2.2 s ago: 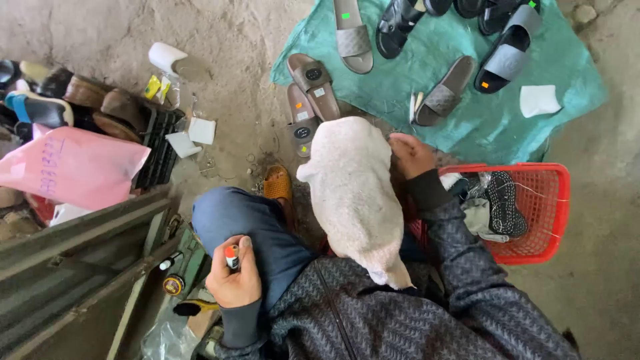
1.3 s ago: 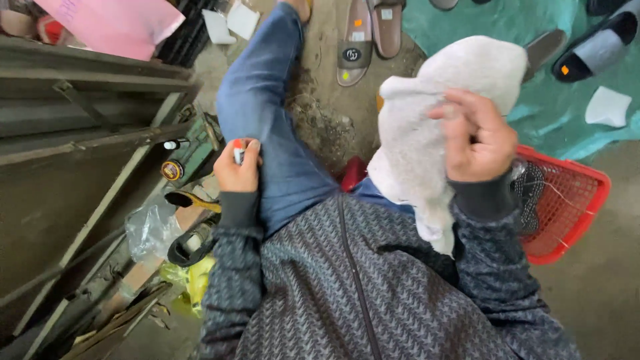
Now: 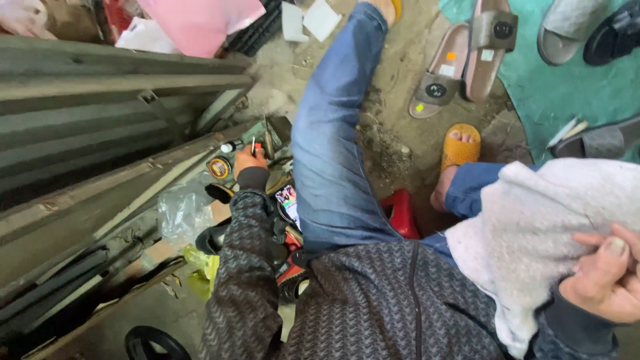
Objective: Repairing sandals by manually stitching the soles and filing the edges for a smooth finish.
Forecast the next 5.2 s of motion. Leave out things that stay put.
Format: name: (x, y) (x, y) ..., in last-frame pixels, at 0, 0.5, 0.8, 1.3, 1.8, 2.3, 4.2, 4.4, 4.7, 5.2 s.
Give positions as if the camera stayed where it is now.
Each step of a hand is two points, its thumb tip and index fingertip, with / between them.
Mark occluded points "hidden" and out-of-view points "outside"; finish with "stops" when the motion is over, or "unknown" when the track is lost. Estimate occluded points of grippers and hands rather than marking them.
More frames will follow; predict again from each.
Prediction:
small glue bottle with orange label: (257, 149) (257, 137) (255, 133) (265, 144) stops
stitching awl with wooden handle: hidden hidden hidden hidden hidden hidden (336, 174) (335, 173) (326, 160) (320, 142)
grey slide sandal: (598, 139) (598, 139) (598, 139) (598, 139) (598, 139) (598, 139) (520, 173) outside outside outside
left hand: (260, 149)/(255, 148) (261, 141)/(248, 126) (263, 136)/(256, 134) (320, 156)/(317, 144) (336, 154)/(339, 166) (322, 141)/(326, 157) (341, 186)/(336, 172) (341, 179)/(339, 173) (335, 159)/(334, 166) (329, 144)/(329, 154)
right hand: (617, 243)/(613, 222) (590, 247)/(593, 234) (610, 253)/(611, 233) outside (547, 172)/(541, 166) (555, 150)/(550, 150) (612, 224)/(625, 204) outside outside/(628, 191) (577, 107)/(554, 112)

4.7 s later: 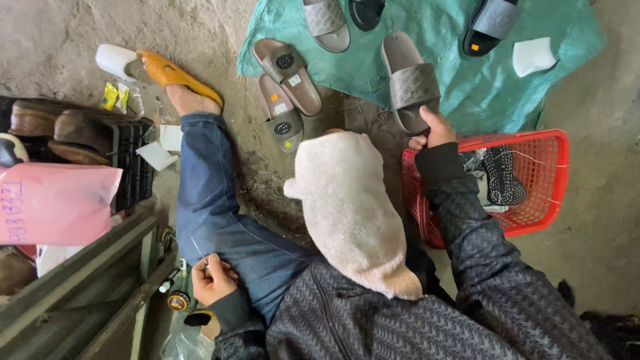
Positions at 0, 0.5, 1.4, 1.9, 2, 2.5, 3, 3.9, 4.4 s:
stitching awl with wooden handle: (205, 262) (193, 251) (193, 254) (194, 264) (193, 264) (194, 263) (190, 256) (190, 251) (194, 250)
grey slide sandal: (410, 83) (408, 36) (408, 36) (408, 36) (408, 36) (408, 36) (408, 36) (399, 45) outside
grey slide sandal with green sticker: (325, 16) (325, 16) (313, 8) (312, 98) (323, 74) (417, 68) (413, 44) (415, 25) outside
left hand: (212, 256)/(217, 260) (203, 247)/(209, 253) (202, 248)/(211, 253) (202, 258)/(211, 264) (202, 261)/(211, 266) (203, 257)/(213, 264) (199, 249)/(207, 260) (202, 245)/(211, 257) (204, 245)/(214, 256)
right hand: (423, 108)/(425, 121) (372, 75)/(367, 86) (360, 51)/(358, 52) (409, 136)/(406, 136) (436, 130)/(416, 116) (421, 116)/(423, 132) (408, 85)/(411, 93) (410, 55)/(411, 64) outside/(473, 4)

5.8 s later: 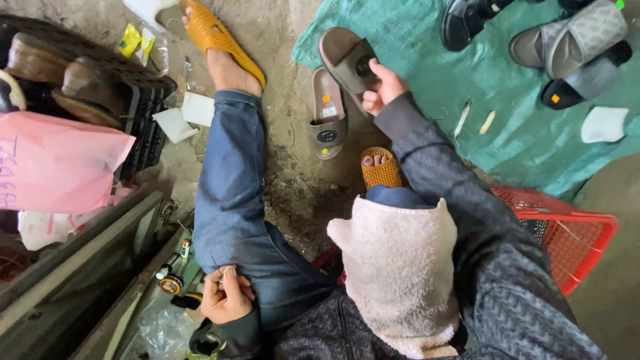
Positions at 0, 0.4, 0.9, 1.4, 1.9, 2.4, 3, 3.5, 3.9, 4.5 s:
stitching awl with wooden handle: (220, 274) (230, 284) (320, 302) (341, 294) outside outside outside outside outside outside
brown slide sandal with round black emblem: (352, 68) (450, 160) (410, 335) (397, 298) (420, 287) (421, 288) (423, 291) (427, 341) outside outside
left hand: (227, 271)/(235, 271) (239, 279)/(246, 280) (328, 307)/(323, 282) (354, 303)/(357, 285) outside outside outside outside outside outside/(281, 355)
right hand: (369, 60)/(371, 71) (505, 187)/(520, 214) outside outside/(453, 332) (507, 329)/(488, 318) (511, 326)/(491, 321) (505, 332)/(490, 314) outside outside outside

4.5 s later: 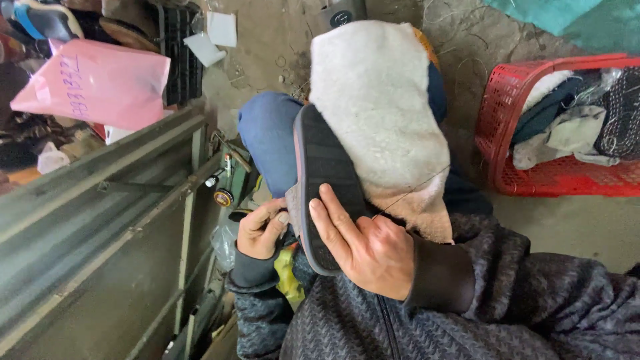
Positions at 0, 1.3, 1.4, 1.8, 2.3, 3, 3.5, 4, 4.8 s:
stitching awl with wooden handle: (277, 212) (226, 258) (211, 264) (195, 261) (232, 222) (228, 196) (231, 189) (229, 191) (242, 193)
brown slide sandal with round black emblem: (325, 190) (251, 190) (236, 198) (223, 195) (251, 159) (258, 135) (256, 136) (255, 139) (266, 137)
left hand: (281, 218)/(285, 202) (245, 272)/(233, 250) (232, 279)/(219, 256) (223, 273)/(210, 253) (246, 235)/(235, 220) (242, 204)/(233, 190) (241, 196)/(236, 185) (240, 198)/(235, 186) (252, 198)/(245, 188)
right hand: (334, 236)/(311, 206) (292, 252)/(273, 204) (276, 261)/(256, 208) (267, 251)/(247, 198) (290, 211)/(273, 170) (296, 187)/(287, 146) (283, 182)/(278, 145) (282, 192)/(277, 148) (296, 187)/(288, 146)

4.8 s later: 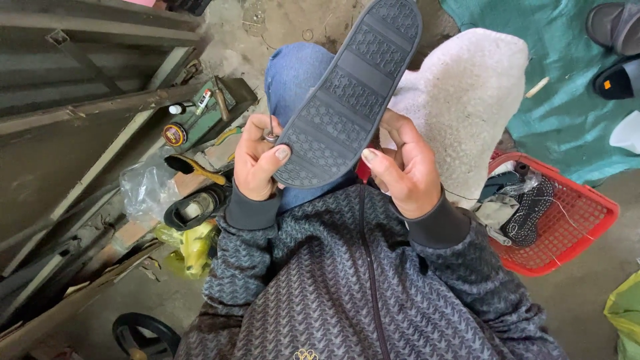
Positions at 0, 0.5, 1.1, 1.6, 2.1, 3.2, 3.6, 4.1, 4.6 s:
stitching awl with wooden handle: (271, 135) (344, 198) (425, 170) (452, 159) (455, 159) (418, 178) (370, 195) (367, 187) (349, 182)
brown slide sandal with round black emblem: (347, 92) (375, 123) (447, 168) (443, 166) (440, 167) (463, 183) (457, 182) (412, 162) (397, 150)
left hand: (282, 145)/(274, 132) (364, 195)/(363, 174) (405, 189)/(424, 169) (427, 178)/(448, 162) (428, 178)/(450, 164) (389, 186)/(419, 173) (366, 200)/(383, 189) (398, 208)/(392, 176) (387, 196)/(381, 180)
right hand: (368, 151)/(376, 111) (350, 216)/(371, 139) (517, 192)/(486, 198) (506, 189)/(484, 195) (497, 191)/(480, 189) (500, 237)/(492, 194) (488, 222)/(486, 193) (443, 224)/(442, 206) (434, 215)/(432, 195)

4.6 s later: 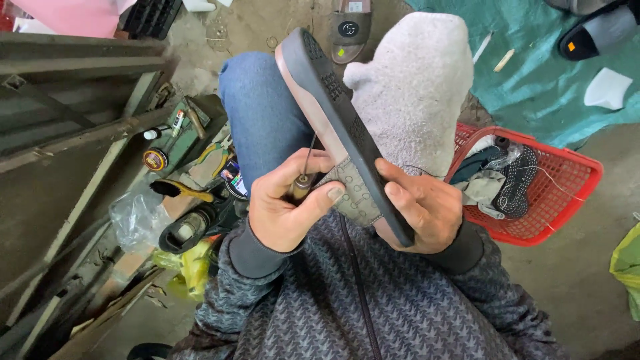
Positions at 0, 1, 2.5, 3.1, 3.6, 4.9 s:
stitching awl with wooden handle: (302, 179) (300, 179) (302, 166) (321, 175) (322, 186) (435, 140)
brown slide sandal with round black emblem: (343, 140) (332, 132) (345, 133) (369, 142) (373, 143) (425, 149)
left hand: (341, 187)/(333, 172) (334, 182)/(331, 171) (327, 165)/(327, 148) (342, 175)/(341, 174) (342, 191)/(339, 187) (406, 163)/(431, 146)
right hand: (392, 199)/(382, 180) (383, 201)/(369, 203) (383, 194)/(385, 160) (423, 169)/(436, 138) (424, 181)/(446, 148) (497, 156)/(477, 140)

